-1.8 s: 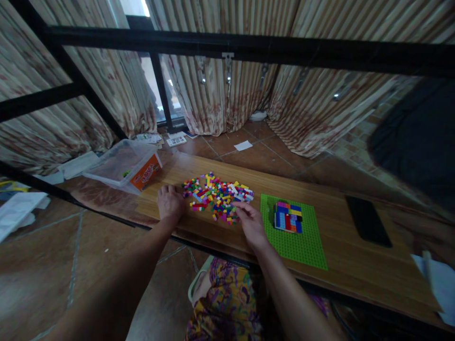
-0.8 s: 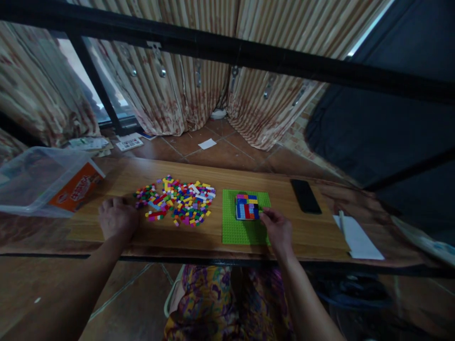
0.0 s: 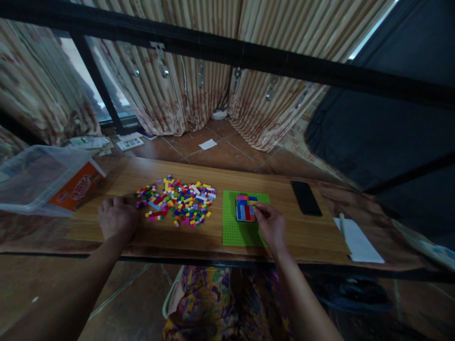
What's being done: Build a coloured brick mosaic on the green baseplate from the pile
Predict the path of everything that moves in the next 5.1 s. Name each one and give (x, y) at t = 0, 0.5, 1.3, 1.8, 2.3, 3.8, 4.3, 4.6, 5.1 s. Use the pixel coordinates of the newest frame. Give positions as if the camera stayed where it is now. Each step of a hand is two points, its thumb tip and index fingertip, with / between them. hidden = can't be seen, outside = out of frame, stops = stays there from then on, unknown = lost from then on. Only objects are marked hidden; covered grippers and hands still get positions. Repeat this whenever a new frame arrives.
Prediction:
right hand: (255, 208)/(254, 206) (250, 205)/(243, 204) (250, 206)/(244, 208) (251, 206)/(245, 207) (251, 216)/(246, 209) (210, 218)/(204, 219) (190, 203)/(185, 205) (184, 202)/(182, 202) (178, 203)/(179, 205)

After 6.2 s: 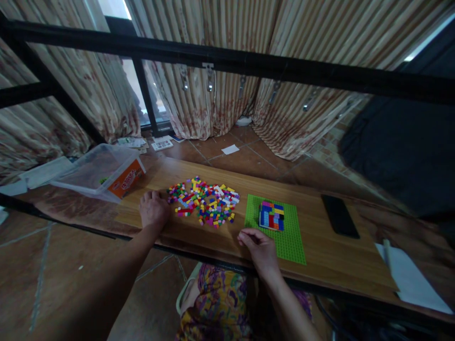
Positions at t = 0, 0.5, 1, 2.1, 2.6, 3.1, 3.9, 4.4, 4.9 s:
small green brick: (240, 235) (244, 232) (274, 213) stops
right hand: (239, 234)/(240, 234) (246, 233)/(243, 230) (276, 215)/(272, 215) (279, 209)/(283, 203) (273, 210)/(281, 205) (276, 205)/(279, 202) (281, 201)/(277, 203) (282, 203)/(275, 206) (266, 224)/(263, 217)

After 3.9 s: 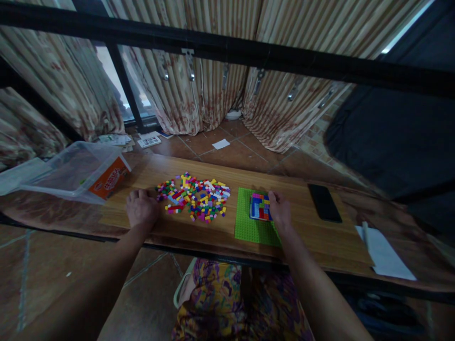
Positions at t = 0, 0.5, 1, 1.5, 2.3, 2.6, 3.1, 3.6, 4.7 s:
right hand: (271, 192)/(267, 195) (271, 195)/(266, 198) (256, 215)/(254, 208) (229, 218)/(224, 211) (219, 213)/(213, 209) (221, 214)/(216, 208) (211, 218)/(212, 210) (220, 215)/(213, 213) (202, 224)/(200, 214)

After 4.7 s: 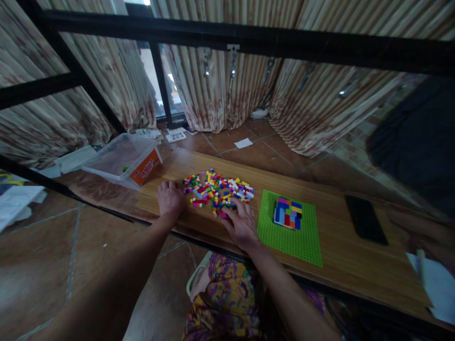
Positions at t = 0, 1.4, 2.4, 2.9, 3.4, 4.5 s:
pink brick: (224, 215) (241, 222) (236, 230) (239, 228) (242, 228) (234, 231)
right hand: (223, 220)/(222, 211) (244, 220)/(242, 219) (236, 229)/(237, 226) (238, 228)/(240, 229) (241, 228)/(242, 227) (233, 231)/(230, 229)

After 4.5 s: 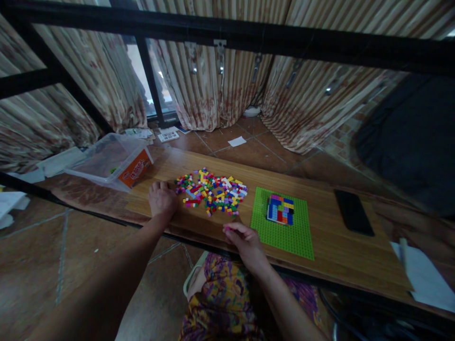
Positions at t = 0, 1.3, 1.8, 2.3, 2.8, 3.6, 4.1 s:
pink brick: (227, 230) (236, 216) stops
small pale brick: hidden hidden hidden (237, 204) (261, 206) (279, 204) (280, 205)
right hand: (227, 230)/(224, 228) (232, 215)/(231, 217) (241, 208)/(239, 206) (238, 207)/(236, 207) (263, 208)/(258, 207) (281, 204)/(279, 205) (283, 203)/(278, 207)

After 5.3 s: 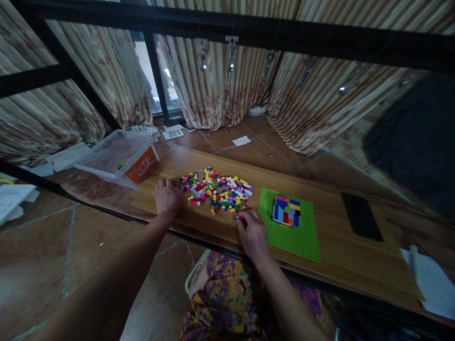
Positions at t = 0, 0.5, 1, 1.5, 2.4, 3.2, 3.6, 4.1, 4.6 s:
right hand: (239, 219)/(235, 218) (225, 212)/(223, 209) (226, 209)/(224, 209) (244, 212)/(242, 215) (247, 208)/(249, 214) (224, 207)/(217, 205) (222, 207)/(214, 205) (219, 209)/(217, 206) (227, 207)/(226, 207)

